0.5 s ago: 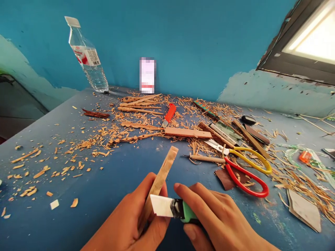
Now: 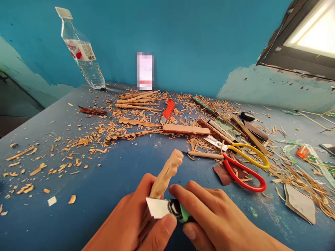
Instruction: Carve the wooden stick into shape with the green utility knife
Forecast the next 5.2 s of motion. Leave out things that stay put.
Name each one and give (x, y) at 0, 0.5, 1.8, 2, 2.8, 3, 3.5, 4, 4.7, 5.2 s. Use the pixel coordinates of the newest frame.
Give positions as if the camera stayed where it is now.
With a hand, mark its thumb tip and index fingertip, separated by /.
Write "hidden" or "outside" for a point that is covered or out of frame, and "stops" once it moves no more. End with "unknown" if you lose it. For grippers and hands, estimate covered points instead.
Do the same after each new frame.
wooden stick with black outline: hidden hidden (143, 203) (146, 194) (149, 190) (150, 189) (141, 189) (139, 208) (132, 201) (145, 185)
green utility knife: (182, 211) (181, 196) (185, 206) (183, 208) (178, 211) (179, 209) (194, 189) (208, 174) (203, 163) (182, 206)
right hand: (186, 223)/(172, 195) (178, 201)/(171, 182) (182, 221)/(174, 196) (180, 226)/(172, 197) (176, 231)/(173, 201) (175, 222)/(172, 197) (189, 199)/(183, 174) (212, 167)/(191, 162) (196, 167)/(193, 160) (181, 227)/(173, 189)

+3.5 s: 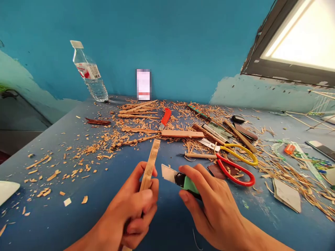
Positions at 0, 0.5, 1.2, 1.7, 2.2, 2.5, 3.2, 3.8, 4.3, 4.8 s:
wooden stick with black outline: (145, 185) (144, 197) (138, 193) (147, 181) (148, 184) (149, 187) (156, 217) (184, 243) outside outside
green utility knife: (189, 183) (200, 171) (198, 162) (178, 195) (176, 197) (177, 201) (200, 176) (206, 182) (200, 195) (195, 199)
left hand: (159, 185)/(156, 180) (149, 177)/(165, 183) (141, 182)/(156, 188) (159, 189)/(158, 177) (168, 190)/(167, 185) (168, 192)/(164, 184) (162, 194)/(175, 198) (187, 243)/(171, 231) outside/(158, 248) outside
right hand: (184, 189)/(179, 170) (201, 163)/(186, 161) (190, 165)/(188, 160) (177, 206)/(171, 182) (175, 209)/(170, 187) (177, 216)/(171, 192) (180, 179)/(176, 162) (203, 190)/(187, 181) (200, 192)/(186, 191) (193, 195)/(177, 194)

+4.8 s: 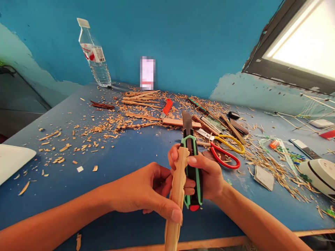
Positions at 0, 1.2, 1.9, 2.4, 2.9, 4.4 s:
wooden stick with black outline: (176, 199) (171, 163) (176, 154) (169, 184) (170, 179) (145, 158)
green utility knife: (191, 162) (226, 165) (219, 155) (204, 156) (200, 157) hidden
left hand: (191, 228)/(170, 204) (151, 160)/(143, 171) (151, 157)/(151, 162) (168, 206)/(150, 180) (171, 201)/(169, 193) (151, 143)/(156, 151)
right hand: (189, 158)/(176, 160) (195, 173)/(196, 160) (206, 150)/(201, 147) (193, 149)/(190, 154) (195, 148)/(186, 145) unknown

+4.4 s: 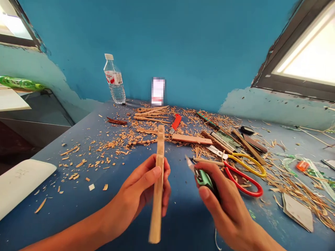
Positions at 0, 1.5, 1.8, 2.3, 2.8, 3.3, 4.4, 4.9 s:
wooden stick with black outline: (158, 181) (163, 181) (158, 181) (164, 181) (163, 182) (163, 183) (170, 189) (170, 187)
green utility knife: hidden (187, 187) (194, 184) (186, 195) (183, 185) (190, 188) (200, 200) (213, 187)
left hand: (164, 164)/(168, 173) (179, 181)/(171, 179) (185, 196)/(170, 176) (185, 195)/(177, 195) unknown

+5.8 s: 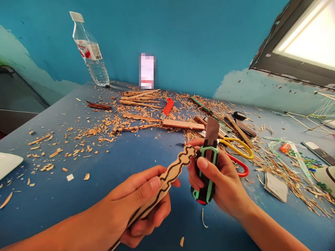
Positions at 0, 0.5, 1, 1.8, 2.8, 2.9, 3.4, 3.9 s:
wooden stick with black outline: (160, 188) (150, 179) (152, 178) (154, 176) (145, 169) (146, 171) (149, 175) (149, 165)
green utility knife: (206, 162) (184, 189) (182, 184) (178, 184) (180, 178) (179, 179) (172, 187) (175, 167)
left hand: (166, 175)/(177, 189) (164, 194)/(164, 168) (177, 197)/(164, 191) (177, 194)/(153, 162) (175, 196)/(159, 174) (177, 200)/(157, 178) (178, 198)/(159, 190) (167, 165)/(157, 168)
right hand: (197, 158)/(188, 145) (183, 201)/(174, 180) (173, 185)/(170, 183) (173, 192)/(168, 180) (175, 183)/(167, 170) (174, 187)/(167, 175) (168, 196)/(162, 185) (169, 172)/(168, 163)

